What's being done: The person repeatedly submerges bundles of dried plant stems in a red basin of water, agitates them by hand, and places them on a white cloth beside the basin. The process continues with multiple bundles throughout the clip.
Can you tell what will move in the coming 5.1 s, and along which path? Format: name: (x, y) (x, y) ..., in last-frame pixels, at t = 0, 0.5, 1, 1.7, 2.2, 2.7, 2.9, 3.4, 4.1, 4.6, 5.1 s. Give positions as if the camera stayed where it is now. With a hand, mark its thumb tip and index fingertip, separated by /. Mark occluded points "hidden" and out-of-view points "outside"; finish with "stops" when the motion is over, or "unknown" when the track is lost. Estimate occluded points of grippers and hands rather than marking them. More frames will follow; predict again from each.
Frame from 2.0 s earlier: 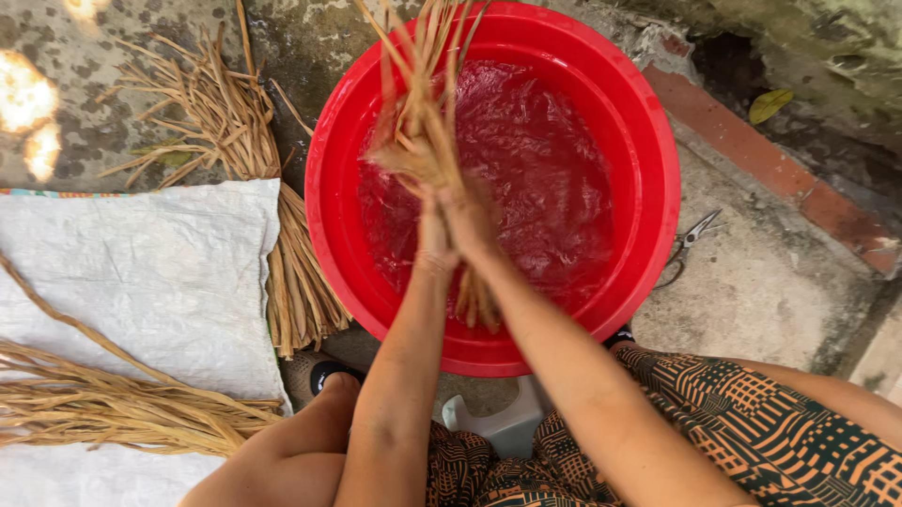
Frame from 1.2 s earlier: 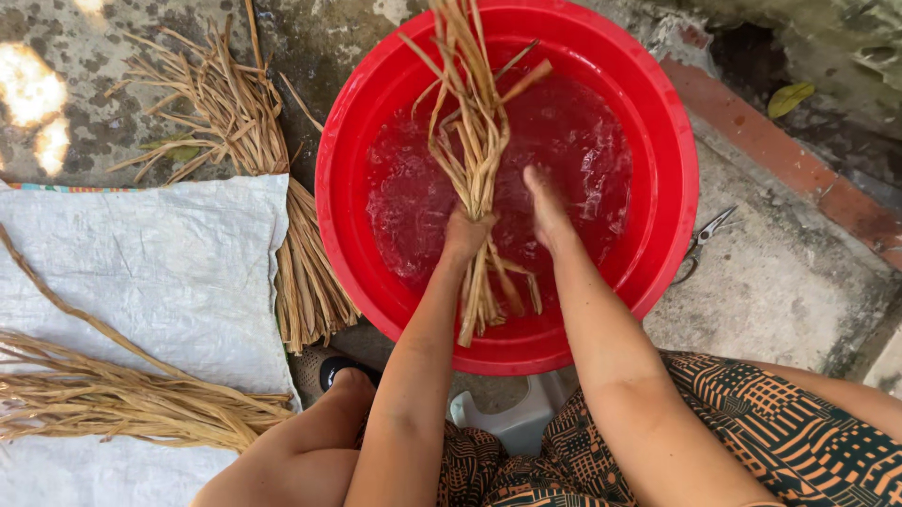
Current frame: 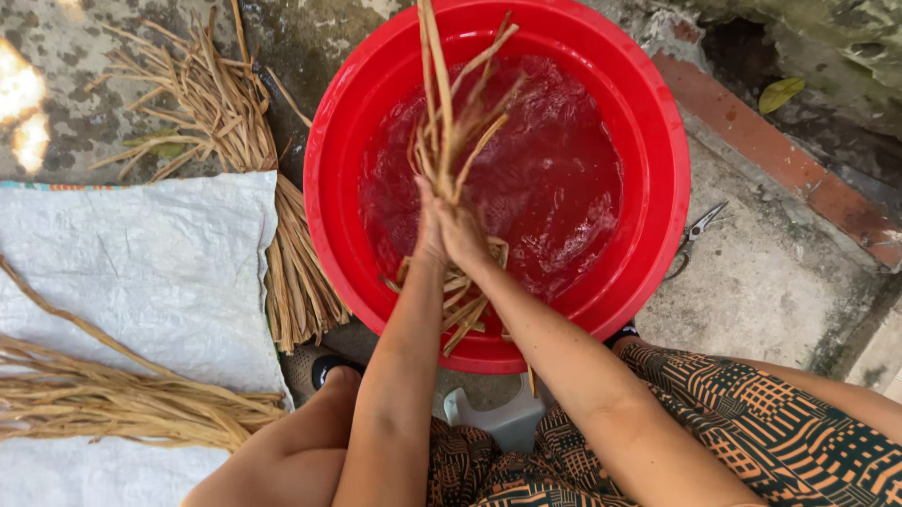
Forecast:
bunch of dried plant stems: (445, 183) (481, 207) (484, 269) (466, 255) (475, 245) (433, 132) (434, 152) (434, 145) (434, 144) (446, 159) (457, 161)
left hand: (425, 180)/(459, 186) (505, 219)/(493, 218) (481, 203)/(490, 205) (428, 185)/(451, 189) (473, 196)/(476, 195) (360, 55)/(324, 46) (397, 154)/(369, 131) (445, 209)/(436, 195) (450, 220)/(441, 214) (454, 217)/(454, 212) (481, 247)/(476, 232)
right hand: (445, 195)/(436, 183) (530, 158)/(520, 170) (487, 197)/(488, 185) (434, 209)/(430, 183) (509, 173)/(515, 185) (571, 98)/(576, 82) (560, 168)/(562, 171) (503, 194)/(501, 193) (495, 212)/(494, 209) (469, 232)/(464, 235) (474, 234)/(475, 228)

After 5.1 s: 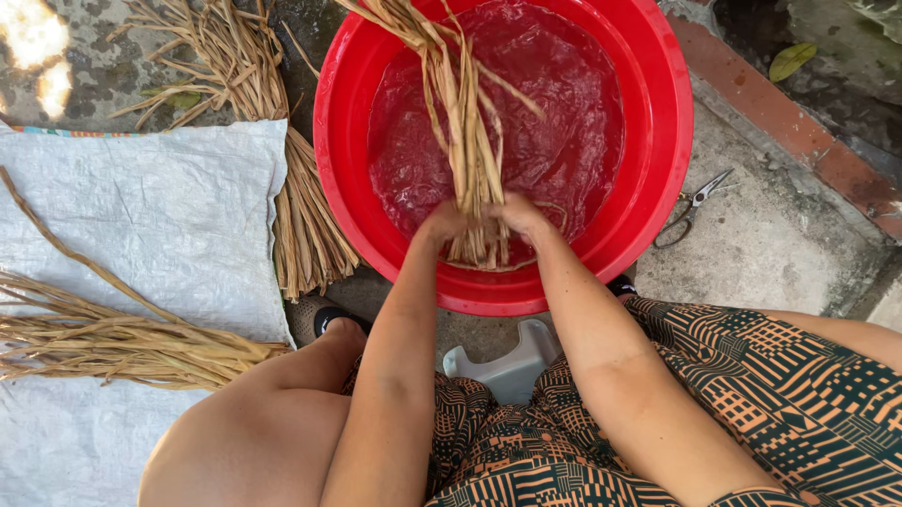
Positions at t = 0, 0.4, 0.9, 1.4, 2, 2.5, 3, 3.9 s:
bunch of dried plant stems: (465, 127) (455, 122) (415, 94) (511, 127) (494, 105) (497, 109) (481, 136) (529, 62)
left hand: (486, 215)/(481, 202) (481, 192)/(477, 196) (432, 156)/(435, 146) (494, 219)/(492, 202) (459, 140)/(441, 134) (466, 175)/(478, 185) (484, 190)/(462, 201) (401, 109)/(390, 128)
right hand: (479, 202)/(480, 197) (475, 202)/(467, 192) (531, 143)/(515, 151) (598, 71)/(601, 63) (486, 187)/(489, 173) (474, 201)/(472, 193) (502, 232)/(502, 231) (541, 124)/(544, 106)

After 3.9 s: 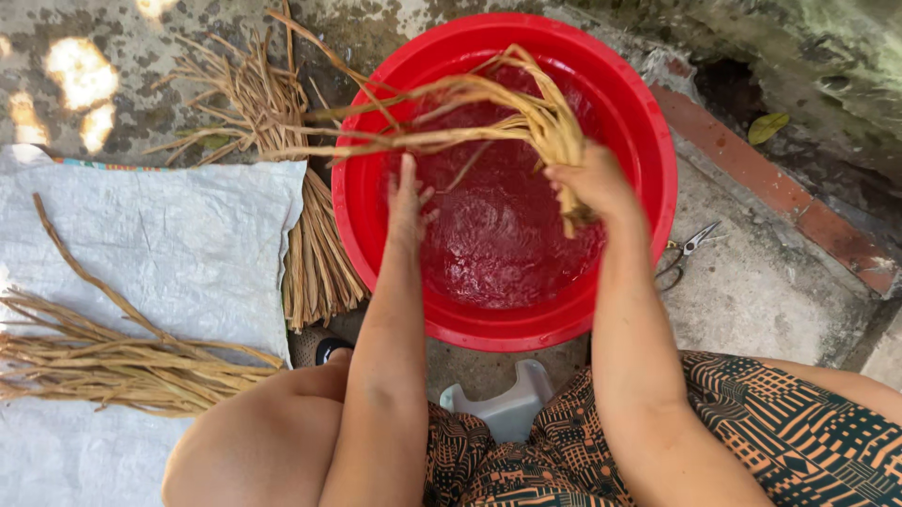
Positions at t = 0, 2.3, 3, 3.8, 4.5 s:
bunch of dried plant stems: (528, 120) outside (110, 382) (96, 388) (96, 388)
large bundle of dried plant stems: (285, 148) (285, 148) (285, 148) (285, 148) (282, 179)
left hand: (412, 156)/(400, 172) outside (202, 346)/(145, 367) (369, 248)/(332, 226) (295, 224)/(279, 201)
right hand: (540, 173)/(543, 158) (503, 177)/(493, 169) (452, 257)/(456, 234) (426, 307)/(436, 267) (418, 297)/(428, 258)

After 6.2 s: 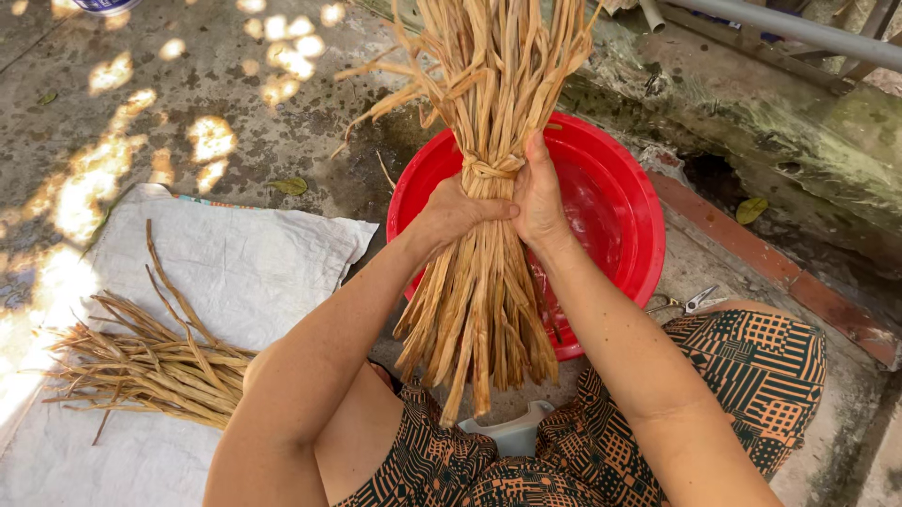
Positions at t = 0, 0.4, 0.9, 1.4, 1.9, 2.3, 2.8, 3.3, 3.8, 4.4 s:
large bundle of dried plant stems: (489, 183) (471, 159) (477, 163) (467, 165) (468, 164) (470, 167) (466, 166) (444, 164) (333, 152) (276, 217)
left hand: (512, 213)/(503, 178) (498, 181)/(483, 155) (494, 185)/(468, 162) (482, 173)/(469, 151) (493, 181)/(473, 152) (497, 182)/(487, 152) (488, 184)/(487, 154) (464, 168)/(461, 139) (347, 136)/(340, 114) (289, 199)/(288, 186)
right hand: (542, 132)/(498, 116) (538, 120)/(528, 106) (519, 130)/(529, 131) (483, 207)/(488, 200) (494, 158)/(496, 130) (485, 166)/(496, 157) (523, 147)/(512, 126) (496, 159)/(491, 150) (445, 209)/(434, 197) (456, 254)/(458, 231)

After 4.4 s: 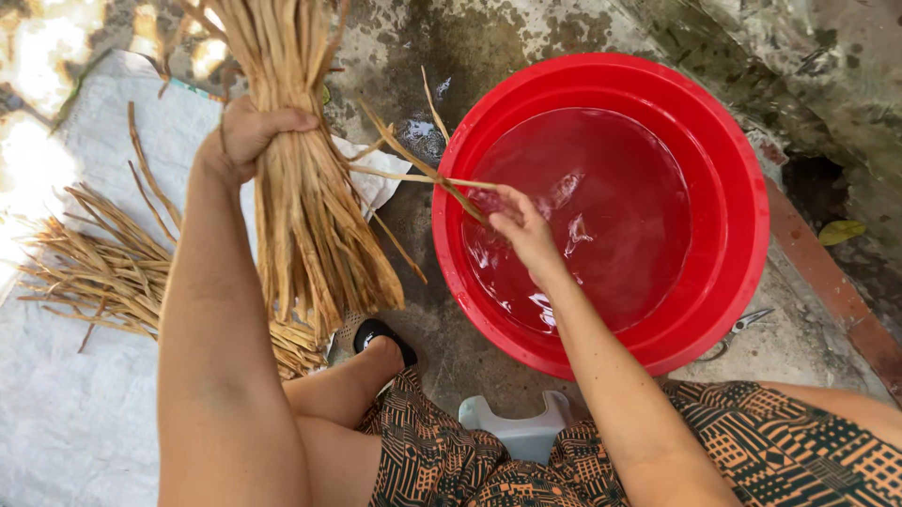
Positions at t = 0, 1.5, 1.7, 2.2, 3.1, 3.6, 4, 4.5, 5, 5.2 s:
large bundle of dried plant stems: (293, 141) (397, 136) stops
small bunch of dried plant stems: hidden (329, 154) (387, 134) (532, 174) (559, 236) (579, 175) (520, 205) (517, 183) (521, 184) (556, 205)
left hand: (311, 121)/(311, 100) (348, 139)/(348, 143) (411, 123)/(411, 102) (528, 232)/(496, 202) (555, 319)/(551, 313) (555, 225)/(548, 206) (524, 242)/(530, 261) (543, 214)/(553, 224) (527, 213)/(544, 214) (570, 239)/(566, 239)
right hand: (495, 217)/(502, 188) (460, 204)/(451, 192) (494, 184)/(478, 173) (594, 219)/(594, 218) (548, 244)/(539, 251) (669, 179)/(651, 170) (524, 236)/(519, 243) (522, 219)/(507, 233) (526, 221)/(518, 220) (568, 235)/(550, 242)

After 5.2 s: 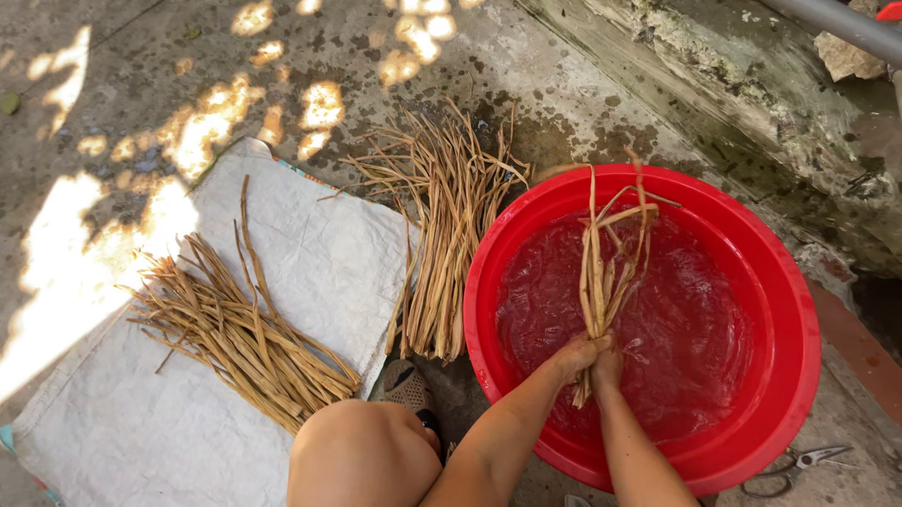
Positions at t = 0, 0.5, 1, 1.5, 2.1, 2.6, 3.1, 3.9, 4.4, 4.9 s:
small bunch of dried plant stems: (600, 296) (573, 296) (569, 297) (596, 326) (588, 307) (586, 312) (613, 340) (574, 346) (584, 360) (589, 383)
left hand: (611, 332)/(608, 331) (578, 321)/(591, 335) (569, 308)/(573, 329) (602, 412)/(588, 389) (579, 303)/(594, 320) (601, 322)/(584, 317) (596, 422)/(602, 400) (584, 304)/(594, 324) (605, 350)/(604, 345) (596, 392)/(589, 406)
right hand: (612, 327)/(593, 331) (591, 324)/(578, 326) (562, 335)/(563, 329) (584, 334)/(593, 329) (595, 302)/(603, 295) (595, 306)/(601, 305) (598, 315)/(620, 314) (606, 303)/(612, 293) (649, 322)/(648, 333) (611, 330)/(596, 325)

